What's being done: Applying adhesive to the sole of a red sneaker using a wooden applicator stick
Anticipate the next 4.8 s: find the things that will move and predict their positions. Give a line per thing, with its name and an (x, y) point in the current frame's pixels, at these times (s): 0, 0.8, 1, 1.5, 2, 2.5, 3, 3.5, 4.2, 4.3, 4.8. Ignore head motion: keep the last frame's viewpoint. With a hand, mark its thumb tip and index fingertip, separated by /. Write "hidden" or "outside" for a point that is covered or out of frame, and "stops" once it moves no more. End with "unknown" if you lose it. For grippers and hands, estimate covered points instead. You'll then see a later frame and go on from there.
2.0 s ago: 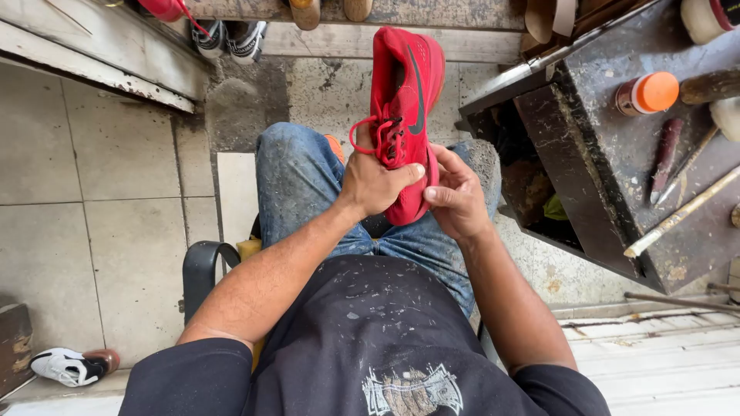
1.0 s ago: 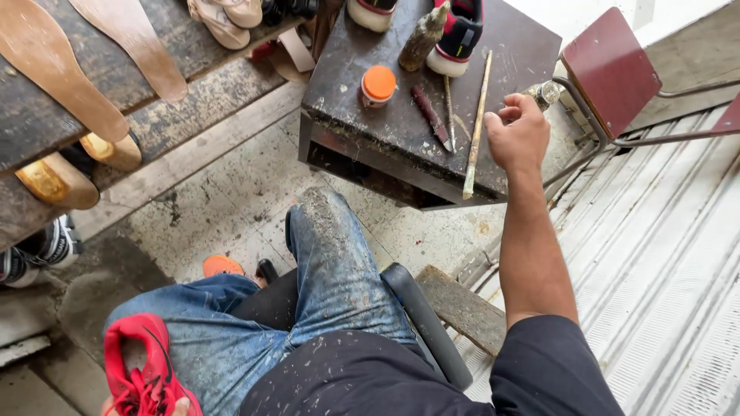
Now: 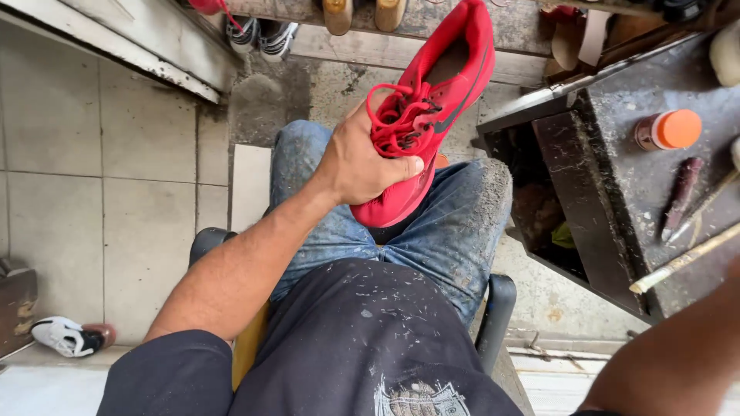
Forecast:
red sneaker with black swoosh: (425, 113) (490, 88) (496, 83) (509, 81) (514, 88) (514, 94) (517, 97) (525, 92) (524, 80) (526, 79) (520, 75)
crusty glue bottle with pointed nozzle: (692, 131) (538, 181) (541, 182) (551, 182) (572, 165) (597, 148) (609, 143) (596, 164) (567, 196) (564, 197) (556, 197)
left hand: (424, 167)/(410, 102) (473, 136)/(468, 84) (482, 130)/(473, 72) (492, 130)/(486, 82) (495, 132)/(485, 87) (499, 138)/(489, 96) (501, 141)/(490, 96) (500, 136)/(496, 86) (512, 126)/(494, 91) (514, 125)/(493, 95) (514, 121)/(488, 98)
right hand: (695, 217)/(716, 187) (539, 199)/(533, 170) (550, 196)/(534, 171) (566, 193)/(540, 175) (596, 179)/(566, 155) (608, 172)/(583, 139) (625, 163)/(598, 130) (615, 182)/(585, 155) (574, 209)/(551, 192) (571, 209)/(549, 194) (562, 204)/(539, 196)

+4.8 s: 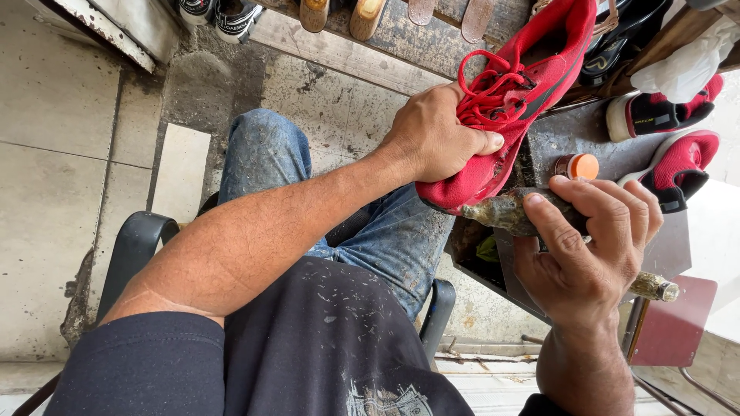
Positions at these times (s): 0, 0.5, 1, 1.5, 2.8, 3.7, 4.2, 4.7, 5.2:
crusty glue bottle with pointed nozzle: (517, 211) (528, 209) (532, 210) (543, 204) (542, 199) (526, 213) (517, 217) (514, 214) (526, 211)
right hand: (543, 213)/(531, 204) (554, 222)/(540, 199) (559, 223)/(543, 202) (568, 220)/(557, 193) (560, 216)/(557, 187) (547, 221)/(538, 202) (537, 215)/(529, 206) (542, 218)/(527, 203) (545, 226)/(539, 202)

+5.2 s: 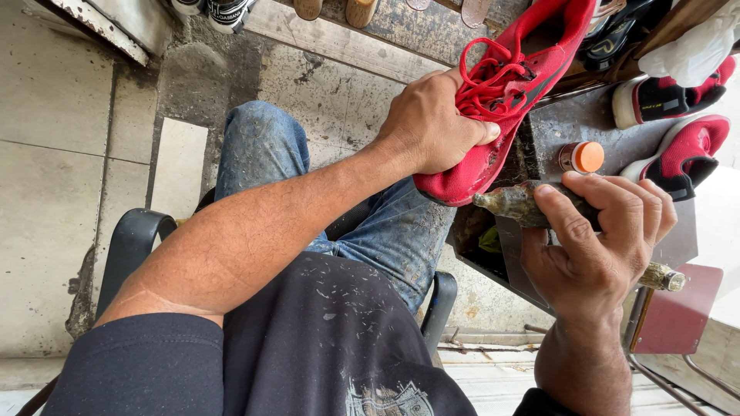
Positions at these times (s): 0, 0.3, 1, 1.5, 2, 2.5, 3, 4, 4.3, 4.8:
red sneaker with black swoosh: (505, 92) (508, 94) (509, 100) (507, 106) (502, 113) (493, 119) (493, 115) (479, 121) (470, 115) (466, 134)
crusty glue bottle with pointed nozzle: (528, 203) (533, 197) (517, 202) (530, 180) (539, 166) (546, 161) (532, 169) (598, 199) (592, 198) (592, 198)
left hand: (497, 131)/(476, 100) (496, 132)/(485, 86) (496, 139)/(491, 80) (487, 146)/(486, 83) (487, 140)/(485, 98) (478, 144)/(473, 108) (473, 146)/(474, 102) (472, 170)/(464, 151) (476, 174)/(475, 123) (474, 210)/(466, 147)
right hand: (548, 218)/(542, 194) (555, 216)/(549, 186) (538, 214)/(531, 190) (555, 199)/(543, 167) (562, 189)/(554, 150) (565, 179)/(560, 144) (552, 189)/(544, 152) (590, 185)/(636, 196) (608, 214)/(646, 224) (519, 203)/(498, 160)

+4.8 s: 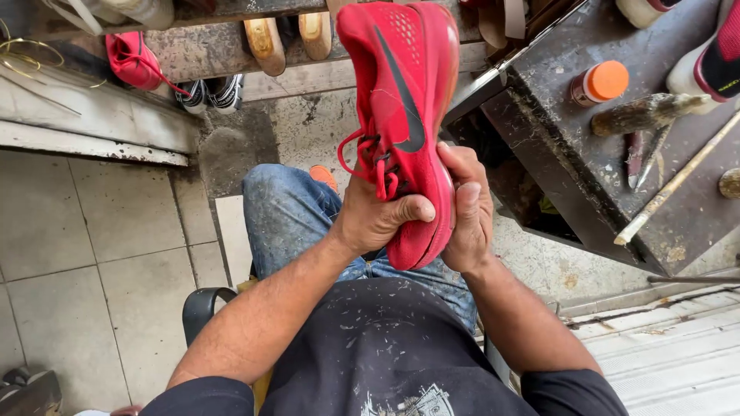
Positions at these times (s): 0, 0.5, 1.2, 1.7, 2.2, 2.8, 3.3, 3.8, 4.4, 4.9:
red sneaker with black swoosh: (405, 133) (374, 152) (398, 262) (398, 266) (393, 280) (391, 286) (386, 279) (401, 177) (399, 170) (397, 177)
left hand: (448, 203)/(421, 140) (409, 277)/(401, 214) (418, 253)/(415, 219) (409, 248)/(405, 227) (397, 283)/(387, 257) (390, 268)/(381, 272) (396, 273)/(390, 258) (389, 198)/(357, 155) (410, 201)/(399, 179) (418, 213)/(405, 188)
right hand: (478, 186)/(444, 147) (440, 192)/(460, 156) (424, 245)/(438, 219) (431, 254)/(466, 210) (417, 275)/(428, 231) (400, 269)/(399, 247) (425, 251)/(406, 227) (436, 204)/(416, 182) (432, 203)/(425, 173) (429, 217)/(422, 184)

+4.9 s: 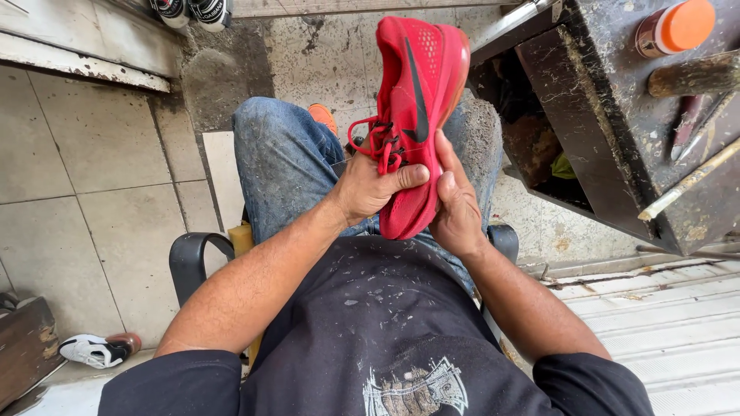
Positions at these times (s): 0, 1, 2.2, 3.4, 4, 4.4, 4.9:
red sneaker with black swoosh: (416, 125) (413, 137) (436, 61) (436, 56) (413, 80) (450, 65) (455, 75)
crusty glue bottle with pointed nozzle: (697, 75) (697, 75) (697, 75) (697, 75) (697, 75) (697, 75) (727, 89)
left hand: (438, 169)/(424, 138) (434, 169)/(418, 145) (465, 82)/(443, 72) (457, 101)/(447, 85) (421, 117)/(422, 91) (454, 110)/(457, 93) (455, 113)/(447, 112)
right hand: (449, 175)/(444, 135) (447, 184)/(444, 143) (473, 109)/(472, 72) (479, 128)/(476, 97) outside (675, 93)/outside (679, 84)/outside

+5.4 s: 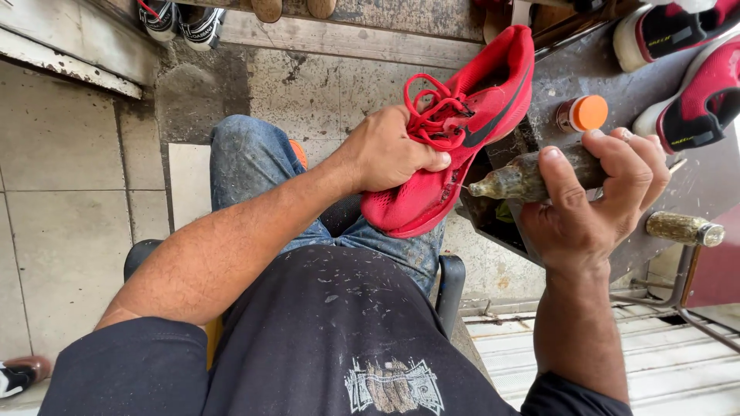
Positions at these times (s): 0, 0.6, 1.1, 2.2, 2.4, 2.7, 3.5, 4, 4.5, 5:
red sneaker with black swoosh: (451, 133) (457, 129) (437, 126) (434, 138) (427, 140) (420, 140) (424, 146) (421, 153) (411, 153) (410, 146)
crusty glue bottle with pointed nozzle: (534, 176) (534, 167) (566, 159) (615, 144) stops
left hand: (444, 161)/(446, 144) (449, 158)/(452, 133) (438, 155)/(438, 134) (449, 192)/(422, 137) (446, 191)/(416, 134) (439, 185)/(411, 136) (427, 186)/(407, 132) (439, 167)/(422, 147) (434, 169)/(406, 137) (426, 187)/(413, 141)
right hand: (549, 159)/(547, 155) (567, 153)/(547, 143) (524, 158)/(579, 139) (464, 180)/(454, 144) (457, 181)/(450, 145) (452, 173)/(440, 139) (449, 173)/(444, 132) (441, 175)/(440, 132) (432, 167)/(432, 129) (484, 157)/(475, 110)

